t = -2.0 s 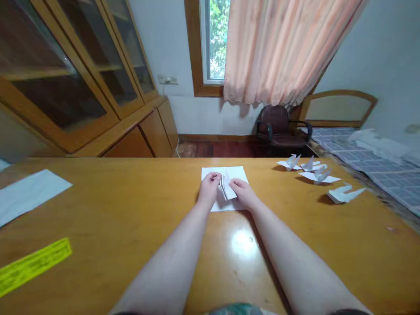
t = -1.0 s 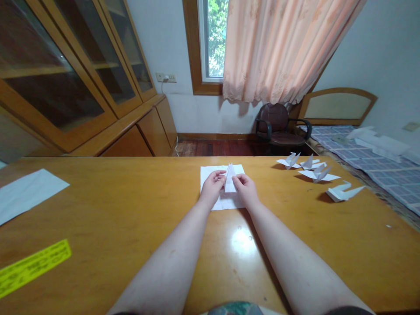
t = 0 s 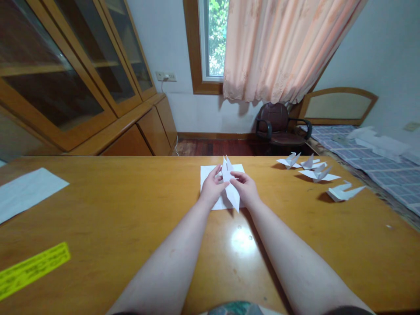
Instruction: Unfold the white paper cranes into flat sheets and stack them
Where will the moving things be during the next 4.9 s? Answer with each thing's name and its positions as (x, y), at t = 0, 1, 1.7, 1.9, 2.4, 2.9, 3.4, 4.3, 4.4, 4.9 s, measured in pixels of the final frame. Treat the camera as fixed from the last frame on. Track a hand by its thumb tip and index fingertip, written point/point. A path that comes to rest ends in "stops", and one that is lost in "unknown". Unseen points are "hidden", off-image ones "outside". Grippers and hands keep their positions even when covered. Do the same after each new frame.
creased white paper sheet: (222, 191) (222, 191) (235, 205) stops
left hand: (230, 183)/(222, 165) (229, 181)/(227, 172) (230, 179)/(231, 179) (230, 178)/(229, 180) (231, 180)/(231, 178) (229, 178)/(228, 178) (227, 178)/(225, 176) (228, 184)/(225, 169) stops
right hand: (230, 180)/(231, 174) (230, 180)/(229, 176) (238, 174)/(234, 178) (236, 175)/(230, 179) (235, 175)/(238, 178) (234, 177)/(232, 179) (234, 177)/(236, 175) (231, 183)/(231, 171) (233, 181)/(232, 173) (235, 177)/(234, 180)

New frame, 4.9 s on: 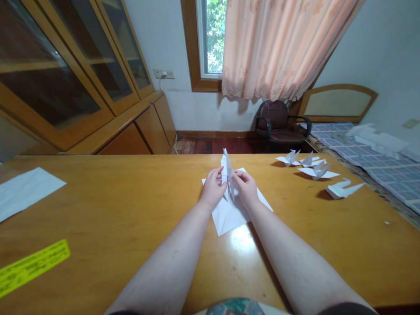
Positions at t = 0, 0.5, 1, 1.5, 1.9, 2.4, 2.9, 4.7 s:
left hand: (226, 182)/(225, 168) (221, 173)/(222, 172) (228, 179)/(228, 177) (225, 178)/(221, 168) (229, 180)/(229, 173) (221, 178)/(222, 170) (225, 177)/(224, 172) (220, 174)/(219, 171)
right hand: (234, 176)/(233, 178) (235, 175)/(235, 179) (233, 175)/(231, 176) (231, 177)/(237, 166) (231, 177)/(229, 173) (233, 177)/(232, 173) stops

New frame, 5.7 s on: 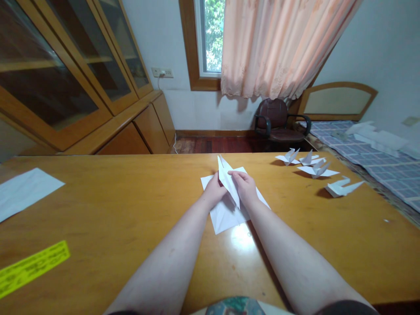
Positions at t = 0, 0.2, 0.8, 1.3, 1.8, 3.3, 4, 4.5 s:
white paper crane: (228, 179) (227, 178) (224, 177) (217, 176) (215, 176) (226, 178) stops
left hand: (231, 185)/(230, 172) (229, 183)/(228, 169) (222, 177)/(217, 167) (210, 171)/(209, 170) (207, 170)/(206, 169) (218, 175)/(198, 159) (224, 178)/(225, 169) (218, 178)/(223, 177)
right hand: (234, 173)/(229, 173) (232, 175)/(229, 172) (234, 175)/(230, 172) (229, 184)/(227, 169) (234, 180)/(228, 171) (236, 173)/(240, 167) (237, 173)/(237, 168) (236, 174)/(233, 173)

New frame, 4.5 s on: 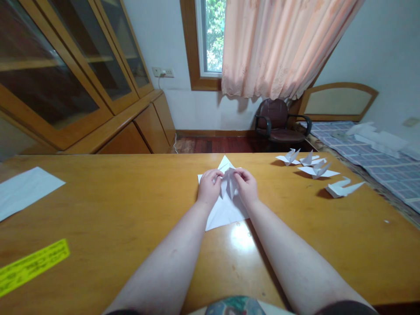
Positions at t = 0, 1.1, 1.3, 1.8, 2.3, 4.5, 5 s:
white paper crane: (228, 178) (227, 175) (227, 173) (228, 176) (223, 174) (218, 197) (223, 201)
creased white paper sheet: (224, 202) (224, 202) (224, 202) (224, 202) (224, 202) (224, 202) (221, 240)
left hand: (218, 178)/(223, 177) (219, 177)/(219, 172) (215, 173)/(218, 171) (216, 173)/(217, 171) (201, 169)/(202, 167) (180, 169)/(182, 167) (209, 171)/(210, 168)
right hand: (236, 174)/(234, 173) (235, 175)/(234, 181) (237, 173)/(236, 179) (229, 180)/(238, 167) (244, 177)/(240, 170) (230, 182)/(234, 178) (234, 179)/(233, 173)

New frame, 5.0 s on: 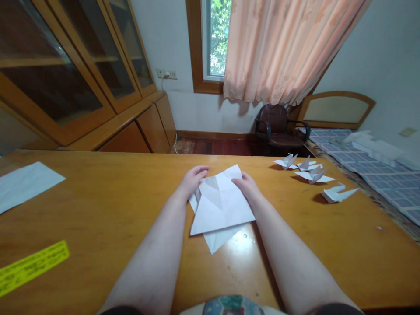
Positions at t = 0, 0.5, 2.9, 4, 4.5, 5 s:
white paper crane: (220, 202) (224, 209) (221, 186) stops
creased white paper sheet: (218, 238) (204, 227) (231, 212) stops
white paper crane: (337, 195) (337, 195) hidden (229, 193) (227, 195) (232, 184)
left hand: (208, 172)/(209, 169) (211, 177)/(216, 178) (219, 189)/(225, 181) (223, 179)/(222, 178) (226, 181)/(224, 182) (220, 182)/(223, 171)

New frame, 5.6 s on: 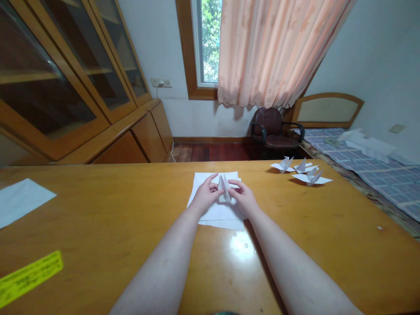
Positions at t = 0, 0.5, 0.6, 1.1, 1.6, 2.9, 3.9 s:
left hand: (225, 192)/(219, 174) (225, 189)/(223, 181) (225, 190)/(223, 181) (220, 188)/(217, 182) (218, 182)/(219, 185) (222, 193)/(227, 191) (212, 179)/(212, 180)
right hand: (228, 191)/(228, 185) (230, 188)/(229, 186) (230, 188)/(228, 185) (229, 190)/(227, 188) (229, 190)/(227, 190) (230, 191)/(229, 189) (241, 184)/(240, 183)

